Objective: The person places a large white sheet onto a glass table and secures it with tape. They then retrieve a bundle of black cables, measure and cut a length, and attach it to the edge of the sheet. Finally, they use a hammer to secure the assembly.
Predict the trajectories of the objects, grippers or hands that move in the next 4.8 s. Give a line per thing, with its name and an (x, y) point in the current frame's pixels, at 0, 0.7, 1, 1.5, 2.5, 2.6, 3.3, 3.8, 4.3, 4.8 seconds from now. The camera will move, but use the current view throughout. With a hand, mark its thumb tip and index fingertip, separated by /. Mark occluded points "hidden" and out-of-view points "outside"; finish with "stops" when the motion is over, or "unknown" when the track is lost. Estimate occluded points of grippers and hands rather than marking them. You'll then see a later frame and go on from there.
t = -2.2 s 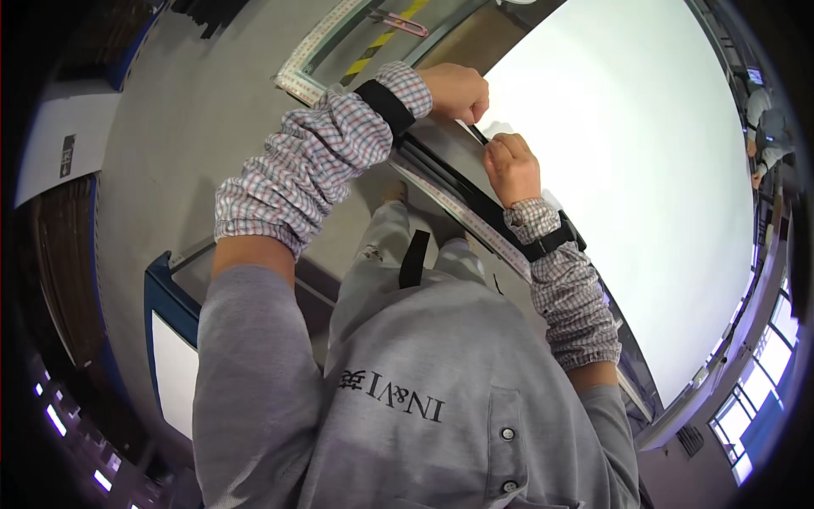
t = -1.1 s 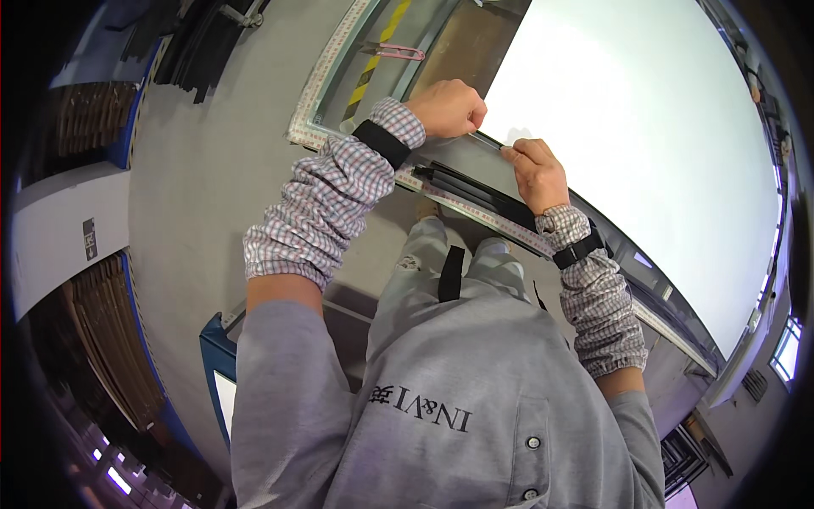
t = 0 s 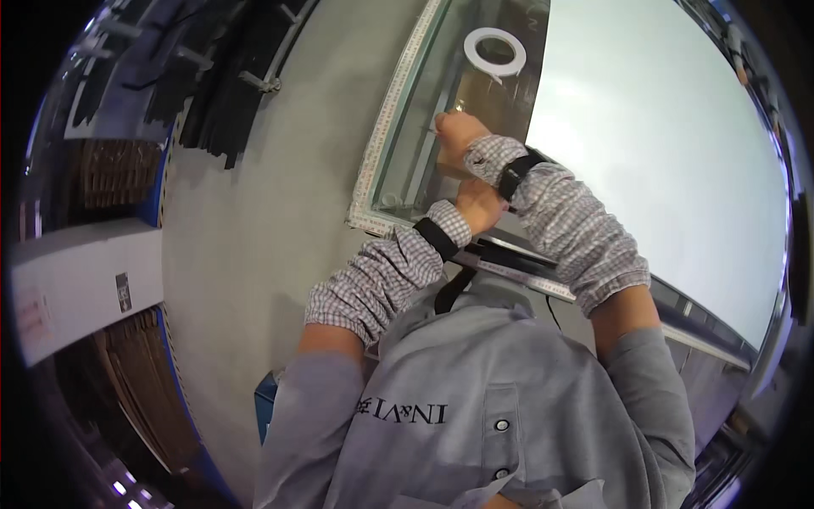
pink thread snips: (444, 118) (507, 230) (514, 229) (520, 231) (469, 164) (488, 178) stops
short black strip offcut: hidden hidden (513, 209) (463, 184) (370, 147) (353, 163) (331, 170) (314, 123) (447, 28) hidden
left hand: (506, 206)/(499, 195) (507, 205)/(504, 205) (505, 205)/(503, 205) (506, 213)/(503, 214) (359, 151)/(370, 146) (344, 168)/(354, 159) (323, 167)/(330, 168) (308, 124)/(315, 123) (442, 22)/(447, 26) outside
right hand: (451, 142)/(447, 125) (521, 227)/(499, 241) (529, 219)/(509, 234) (525, 229)/(516, 245) (433, 199)/(447, 186) (419, 206)/(430, 193) (429, 173)/(454, 157) (454, 207)/(469, 189) (448, 207)/(470, 202) (459, 90)/(468, 90)

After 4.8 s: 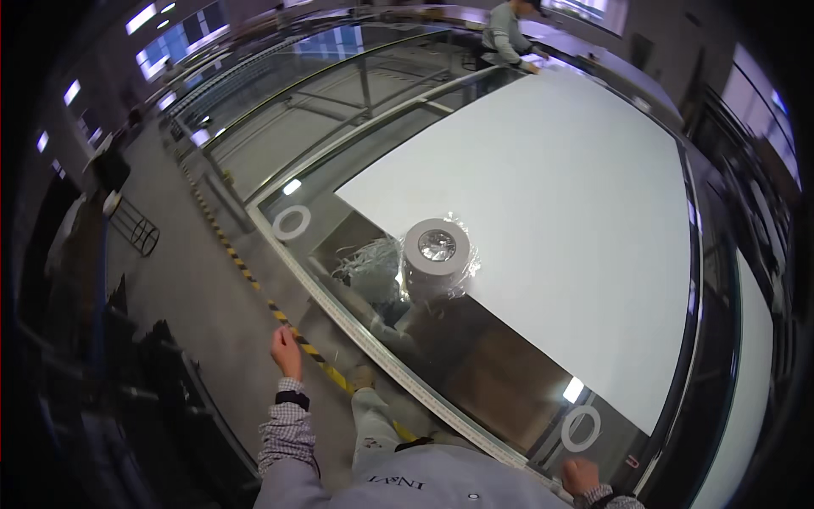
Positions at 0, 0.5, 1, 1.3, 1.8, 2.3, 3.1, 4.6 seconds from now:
plastic-wrapped stack of tape rolls: (436, 256) (436, 256) (436, 256) (445, 268) (400, 274) (352, 264) (369, 256) (369, 256)
left hand: (292, 327)/(296, 326) (395, 229)/(398, 217) (394, 232)/(395, 216) (399, 234)/(401, 217) (404, 237)/(407, 222) (403, 240)/(407, 226) (400, 241)/(406, 224) (272, 187)/(278, 186)
right hand: (564, 471)/(564, 465) (448, 410)/(450, 405) (468, 306)/(472, 303) (468, 264)/(488, 257) (430, 277)/(449, 269) (389, 261)/(402, 257) (417, 268)/(436, 264) (406, 180)/(416, 183)

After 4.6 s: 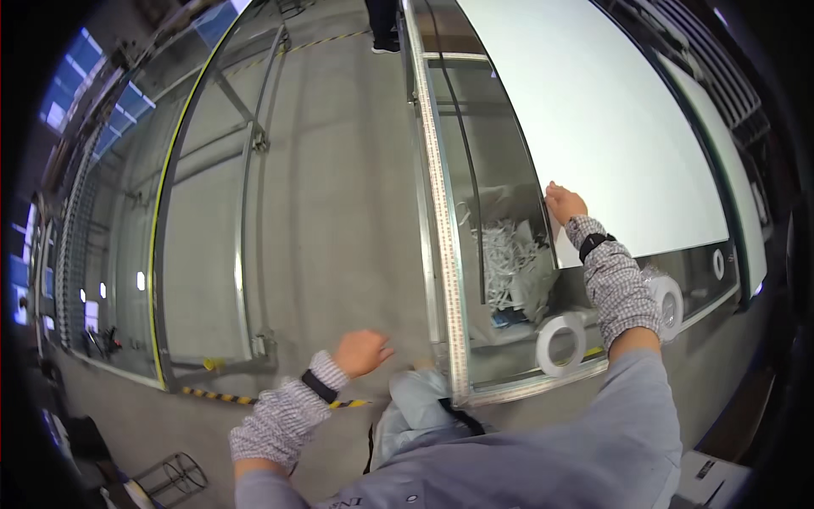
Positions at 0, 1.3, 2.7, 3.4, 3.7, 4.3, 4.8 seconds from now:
left hand: (392, 351)/(387, 338) (497, 76)/(502, 76) (500, 84)/(500, 81) (485, 51)/(489, 50) (488, 59)/(490, 57) (491, 62)/(491, 61) (487, 41)/(488, 42)
right hand: (547, 196)/(547, 191) (507, 106)/(515, 102) (507, 97)/(509, 96) (496, 69)/(500, 68) (491, 65)/(493, 65) stops

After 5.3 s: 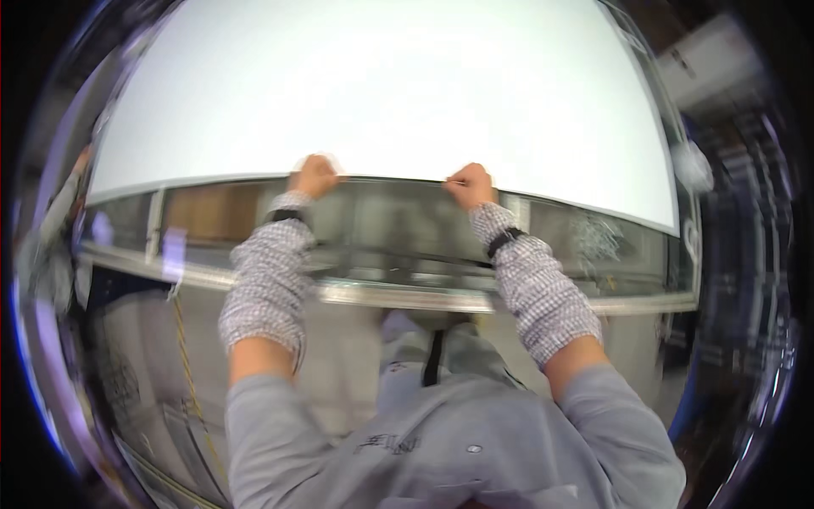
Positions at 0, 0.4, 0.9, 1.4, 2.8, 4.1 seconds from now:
large white sheet with black edging: (382, 83) (382, 83) (382, 83) (382, 83) (382, 83) (525, 56)
left hand: (333, 177)/(325, 177) (452, 169)/(443, 165) (579, 198)/(579, 196) (594, 207)/(595, 206) (580, 206)/(582, 205) (633, 224)/(628, 227)
right hand: (448, 184)/(451, 183) (630, 306)/(629, 305) (660, 311)/(659, 310) (611, 217)/(611, 209) (639, 223)/(638, 223) (705, 212)/(703, 212)

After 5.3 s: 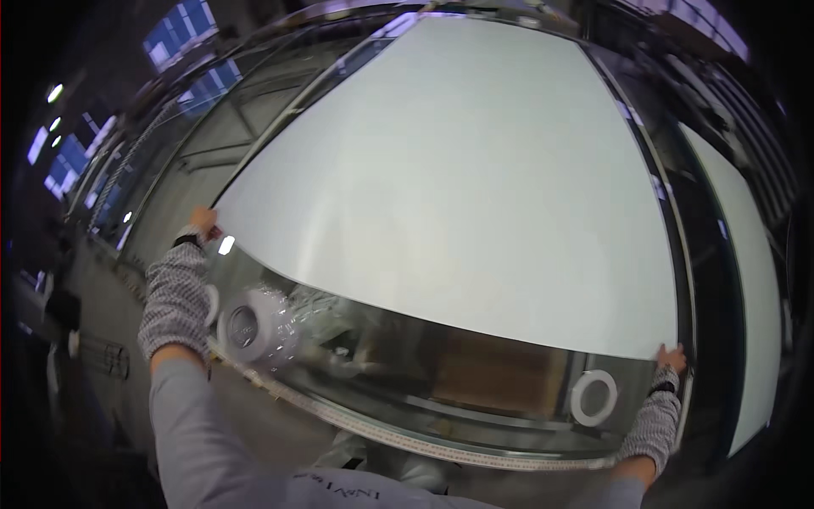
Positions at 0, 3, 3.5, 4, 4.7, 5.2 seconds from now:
large white sheet with black edging: (471, 172) (165, 136) (154, 142) (129, 159) (109, 174) (124, 177)
left hand: (219, 209)/(222, 222) (134, 141)/(137, 141) (122, 151)/(125, 151) (116, 165)/(119, 166) (113, 185)/(114, 188) (117, 201)/(115, 205)

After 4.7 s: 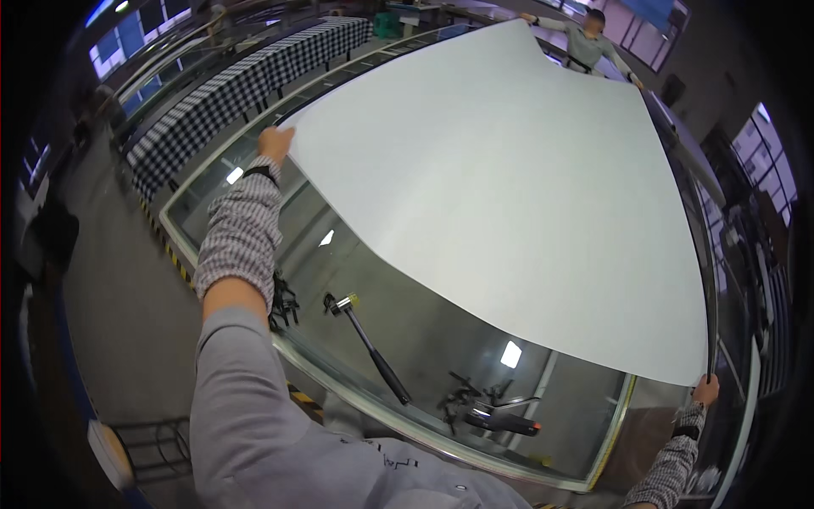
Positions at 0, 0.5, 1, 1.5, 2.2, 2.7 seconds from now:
large white sheet with black edging: (521, 178) (456, 184) (450, 221) (436, 249) stops
black plier-like tool with orange tip: (501, 420) (501, 420) (501, 420) (510, 412) (526, 410) (428, 373)
left hand: (291, 130)/(279, 137) (238, 157)/(226, 164) (244, 204)/(243, 202) (338, 319)/(347, 301) (330, 296)/(329, 287) (342, 312)/(337, 310)
right hand: (707, 374)/(707, 377) (644, 376)/(649, 380) (634, 378)/(644, 382) (523, 405)/(529, 380) (520, 424)/(525, 410) (415, 391)/(411, 373)

